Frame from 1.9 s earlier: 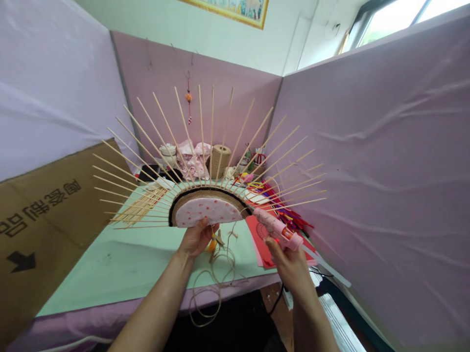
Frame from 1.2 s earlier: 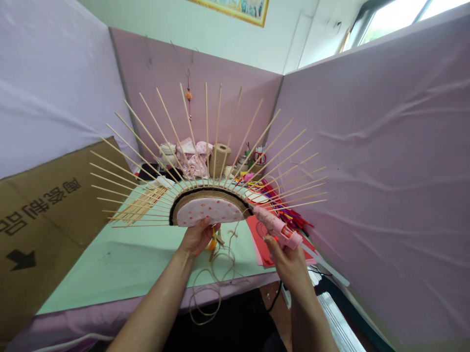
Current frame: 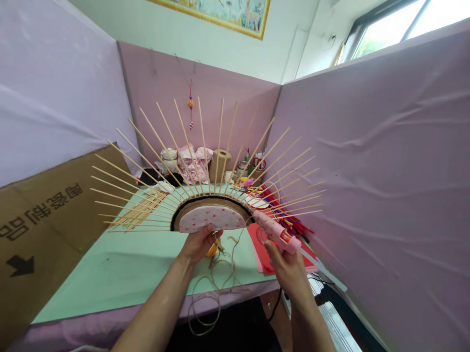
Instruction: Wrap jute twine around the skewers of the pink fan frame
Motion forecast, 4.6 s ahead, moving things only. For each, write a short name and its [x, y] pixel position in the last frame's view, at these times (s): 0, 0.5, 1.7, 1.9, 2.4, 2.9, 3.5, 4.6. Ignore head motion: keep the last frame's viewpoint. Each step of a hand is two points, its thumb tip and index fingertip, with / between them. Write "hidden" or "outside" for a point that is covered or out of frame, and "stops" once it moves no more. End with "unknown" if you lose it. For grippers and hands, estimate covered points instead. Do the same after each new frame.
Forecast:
pink semicircular fan frame with skewers: [211, 209] [211, 209] [194, 202] [193, 201] [193, 204] [201, 205] stops
pink hot glue gun: [277, 233] [276, 232] [253, 216] [250, 214] [246, 217] stops
strand of jute twine: [220, 275] [220, 275] [220, 275] [220, 275] [216, 265] [223, 270] [218, 270] [218, 270]
left hand: [227, 223]/[224, 219] [229, 223]/[224, 219] [216, 211]/[210, 211] [215, 210]/[210, 212] [219, 211]/[214, 214] [220, 212]/[216, 210] [215, 211]/[212, 211] [217, 211]/[212, 211]

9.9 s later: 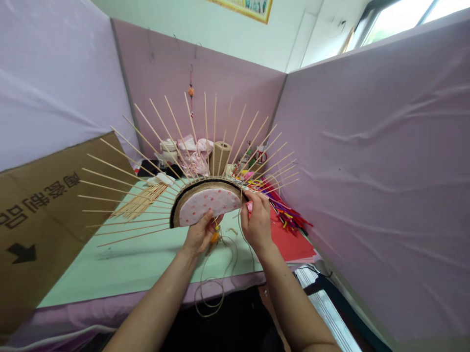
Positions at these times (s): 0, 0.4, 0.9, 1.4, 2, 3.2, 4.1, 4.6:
right hand: [261, 203]/[260, 189] [268, 206]/[271, 190] [260, 204]/[259, 189] [273, 200]/[275, 187] [260, 202]/[259, 188] [277, 204]/[281, 193] [264, 202]/[264, 189] [270, 205]/[270, 188]

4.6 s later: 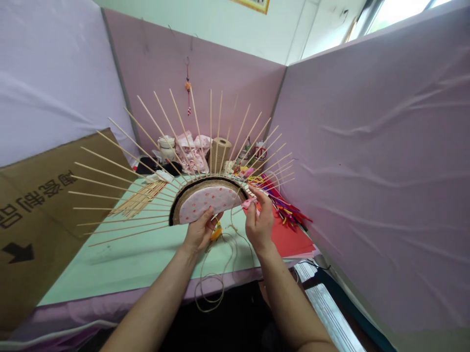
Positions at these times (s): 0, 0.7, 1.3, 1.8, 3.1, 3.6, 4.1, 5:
pink semicircular fan frame with skewers: [206, 197] [208, 198] [205, 196] [201, 195] [197, 194] [199, 193] [205, 202] [207, 201]
pink hot glue gun: [250, 203] [250, 203] [250, 203] [250, 203] [279, 203] [315, 209] [273, 212] [278, 215]
left hand: [228, 206]/[223, 205] [230, 208]/[226, 204] [226, 204]/[222, 204] [223, 203]/[218, 204] [218, 201]/[213, 201] [218, 203]/[213, 202] [227, 211]/[221, 200] [227, 212]/[222, 199]
right hand: [268, 202]/[268, 185] [263, 196]/[261, 187] [287, 192]/[293, 184] [283, 191]/[284, 194] [297, 200]/[285, 204] [318, 219]/[302, 214] [283, 225]/[272, 224] [288, 225]/[279, 228]

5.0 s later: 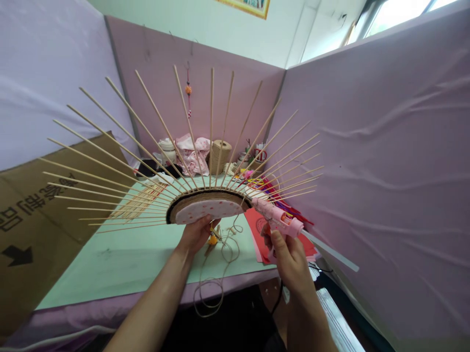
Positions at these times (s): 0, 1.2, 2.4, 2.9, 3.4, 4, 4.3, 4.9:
pink semicircular fan frame with skewers: [206, 203] [208, 204] [207, 204] [208, 204] [206, 203] [195, 197] stops
pink hot glue gun: [277, 218] [276, 217] [275, 217] [274, 217] [275, 217] [255, 206] [247, 211] [248, 215]
left hand: [227, 214]/[222, 201] [227, 214]/[223, 204] [228, 214]/[224, 203] [229, 215]/[225, 203] [229, 213]/[225, 204] [218, 203]/[213, 203] [216, 203]/[211, 203] [222, 204]/[213, 202]
right hand: [288, 228]/[279, 231] [287, 229]/[280, 233] [284, 229]/[279, 235] [284, 228]/[278, 236] [291, 226]/[276, 237] [274, 209]/[276, 209] [262, 208]/[269, 206] [248, 190]/[247, 198]

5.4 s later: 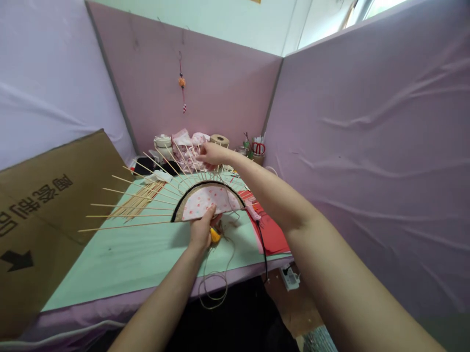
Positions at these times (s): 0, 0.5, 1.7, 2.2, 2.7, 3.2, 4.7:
pink semicircular fan frame with skewers: [207, 198] [203, 195] [196, 199] stops
left hand: [231, 203]/[223, 200] [223, 200]/[219, 201] [218, 200]/[213, 198] [220, 200]/[213, 198] stops
right hand: [210, 158]/[217, 160] [210, 134]/[206, 123] [247, 175]/[236, 171] [241, 178]/[232, 177] [243, 176]/[234, 171] [244, 172]/[235, 167] [236, 179]/[229, 178]

